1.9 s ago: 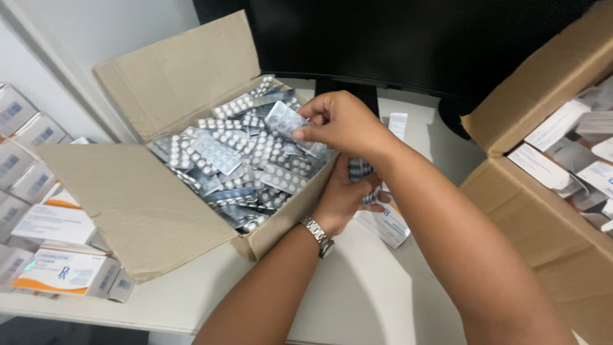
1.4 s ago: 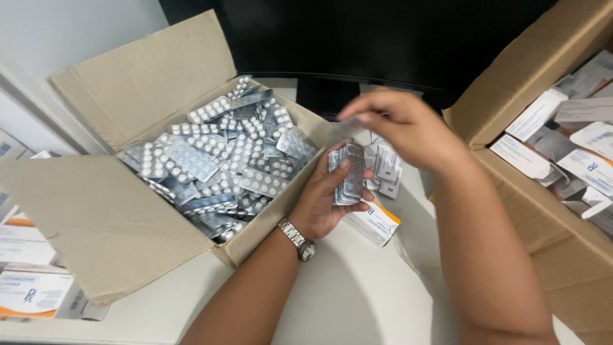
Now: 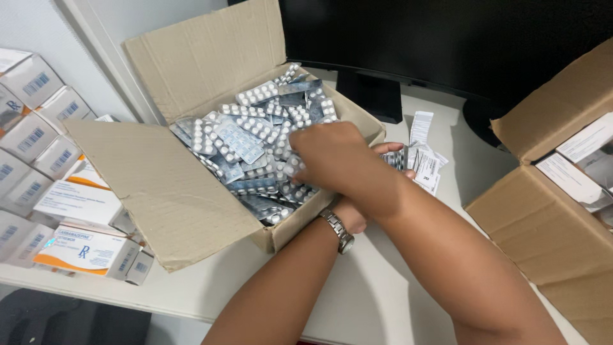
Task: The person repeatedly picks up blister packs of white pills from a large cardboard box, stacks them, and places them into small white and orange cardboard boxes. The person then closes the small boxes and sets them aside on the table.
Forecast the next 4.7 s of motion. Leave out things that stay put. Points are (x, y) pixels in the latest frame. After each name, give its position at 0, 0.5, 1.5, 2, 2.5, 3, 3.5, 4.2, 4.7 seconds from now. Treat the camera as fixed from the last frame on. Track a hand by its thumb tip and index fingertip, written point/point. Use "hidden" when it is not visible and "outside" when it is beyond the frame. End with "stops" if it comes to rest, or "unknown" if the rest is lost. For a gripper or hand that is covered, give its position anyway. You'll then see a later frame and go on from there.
stack of blister packs: (394, 159) (382, 179) (377, 170) (396, 165) (392, 163) (404, 152) (525, 113) (505, 126) (448, 169)
small white and orange box: (405, 221) (405, 221) (405, 221) (405, 221) (405, 221) (405, 221) (406, 211) (422, 199) (428, 201)
silver blister pack of white pills: (290, 168) (403, 157) (389, 156) hidden hidden hidden hidden hidden hidden
left hand: (408, 176)/(404, 149) (390, 173)/(393, 150) (386, 158)/(386, 140) (404, 185)/(370, 117) (399, 182)/(362, 118) (414, 190)/(369, 120) (411, 221)/(372, 192) (395, 210)/(410, 206) (418, 214)/(419, 198)
right hand: (294, 180)/(298, 153) (389, 103)/(396, 105) (391, 150)/(386, 133) (388, 187)/(381, 118) (379, 175)/(370, 155) (395, 144)/(394, 132) (539, 96)/(550, 81) (525, 107)/(527, 94) (457, 154)/(455, 143)

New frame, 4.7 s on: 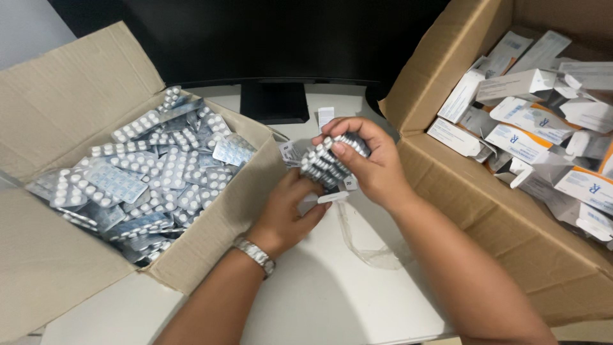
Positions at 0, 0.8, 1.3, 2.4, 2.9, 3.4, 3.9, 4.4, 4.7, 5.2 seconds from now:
stack of blister packs: (332, 160) (325, 171) (332, 168) (339, 178) (333, 183) (332, 184) (330, 180) (331, 178) (333, 180) (327, 183)
small white and orange box: (328, 194) (318, 199) (318, 209) (319, 217) (320, 219) stops
left hand: (325, 208)/(322, 192) (311, 204)/(299, 192) (310, 196)/(307, 179) (309, 209)/(314, 213) (313, 209)/(317, 214) (318, 213)/(321, 217) (314, 212)/(320, 216) (317, 215)/(320, 213) (315, 213)/(307, 211) (324, 206)/(309, 174)
right hand: (335, 145)/(333, 135) (325, 164)/(325, 156) (329, 159)/(330, 151) (330, 176)/(332, 166) (318, 184)/(318, 170) (314, 177)/(313, 163) (314, 171)/(314, 156) (318, 163)/(319, 151) (317, 174)/(320, 158) (311, 184)/(311, 163)

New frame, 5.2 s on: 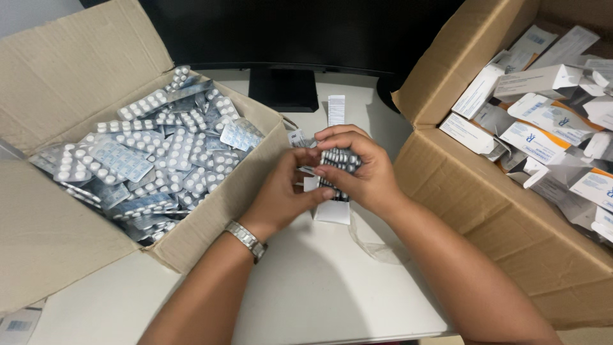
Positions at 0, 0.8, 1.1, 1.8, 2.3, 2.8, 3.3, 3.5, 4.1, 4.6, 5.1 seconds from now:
stack of blister packs: (336, 171) (331, 171) (331, 173) (339, 176) (339, 178) (337, 176) (338, 170) (337, 170) (340, 180) (333, 181) (330, 186)
left hand: (331, 195)/(317, 161) (342, 199)/(334, 180) (341, 203)/(331, 187) (340, 213)/(327, 174) (339, 212)/(323, 175) (340, 211)/(321, 175) (340, 199)/(330, 180) (338, 197)/(329, 181) (332, 212)/(320, 175) (332, 206)/(321, 174) (332, 207)/(324, 181)
right hand: (320, 171)/(321, 149) (331, 182)/(317, 149) (322, 188)/(312, 156) (326, 182)/(319, 163) (329, 186)/(323, 168) (328, 180)/(319, 165) (324, 173)/(311, 148) (321, 172)/(312, 149) (346, 193)/(328, 178) (327, 194)/(305, 162) (336, 193)/(324, 153)

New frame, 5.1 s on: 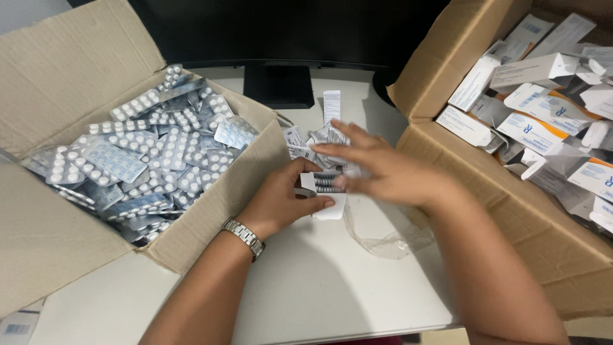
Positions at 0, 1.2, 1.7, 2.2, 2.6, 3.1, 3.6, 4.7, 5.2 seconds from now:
small white and orange box: (327, 196) (325, 192) (325, 189) (323, 189) (322, 192) (321, 193) (324, 184) (329, 193) (321, 160)
folded paper leaflet: hidden (348, 148) (353, 130) (324, 162) (316, 165) (312, 168) hidden hidden hidden
left hand: (330, 204)/(321, 177) (325, 203)/(318, 174) (329, 207)/(320, 174) (328, 204)/(319, 170) (327, 205)/(317, 168) (327, 202)/(311, 160) (324, 198)/(309, 168) (330, 195)/(314, 184) (319, 185)/(313, 173)
right hand: (333, 189)/(320, 149) (353, 167)/(362, 147) (369, 131)/(360, 124) (338, 155)/(328, 156) (334, 168)/(311, 157) (324, 172)/(323, 167) (348, 163)/(342, 151) (333, 197)/(332, 178) (345, 181)/(347, 173)

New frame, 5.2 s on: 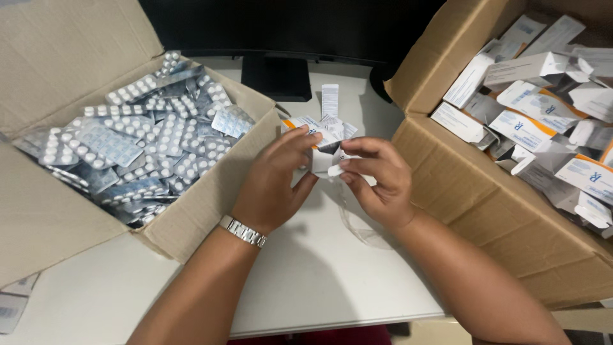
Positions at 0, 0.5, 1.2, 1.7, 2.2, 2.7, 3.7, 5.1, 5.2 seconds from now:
small white and orange box: (319, 150) (330, 152) (340, 172) (325, 184) (296, 235) outside hidden hidden hidden
small white and orange box: hidden hidden hidden hidden hidden hidden hidden (383, 159) (349, 197)
left hand: (316, 176)/(311, 164) (330, 189)/(314, 192) (340, 195)/(332, 168) (326, 190)/(321, 170) (288, 262)/(308, 233) outside (323, 198)/(328, 196) (337, 184)/(332, 129) (331, 209)/(334, 149)
right hand: (343, 172)/(345, 163) (347, 173)/(352, 165) (344, 164)/(345, 155) (338, 157)/(335, 150) (341, 149)/(323, 150) (308, 196)/(298, 183) (391, 120)/(394, 118) (380, 186)/(373, 128) (337, 201)/(331, 155)

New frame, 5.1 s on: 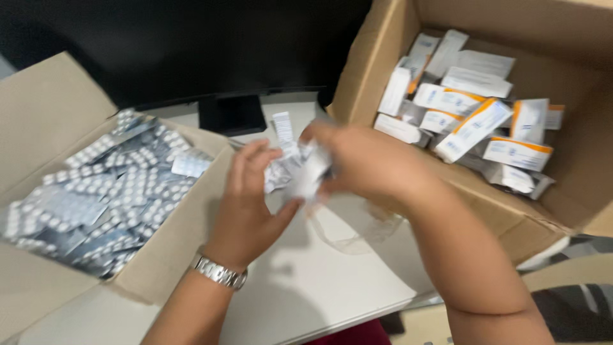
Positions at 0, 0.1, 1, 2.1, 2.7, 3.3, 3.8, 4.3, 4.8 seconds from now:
small white and orange box: (311, 172) (295, 210) (269, 197) (281, 208) (283, 186) (271, 198) (259, 209) stops
silver blister pack of white pills: (69, 205) (69, 205) (69, 205) (69, 205) (69, 205) (66, 198) (104, 137) (60, 205) (82, 205)
left hand: (294, 201)/(276, 155) (293, 225)/(282, 172) (270, 210)/(251, 193) (277, 215)/(264, 215) (287, 199)/(259, 177) (280, 235)/(264, 236) (155, 183)/(48, 196) (63, 199)/(20, 193) (66, 199)/(44, 194)
right hand: (331, 195)/(315, 147) (297, 217)/(285, 177) (288, 180)/(266, 164) (296, 217)/(286, 199) (285, 206)/(268, 166) (94, 208)/(95, 174) (140, 131)/(145, 121) (183, 155)/(186, 142) (188, 155)/(178, 155)

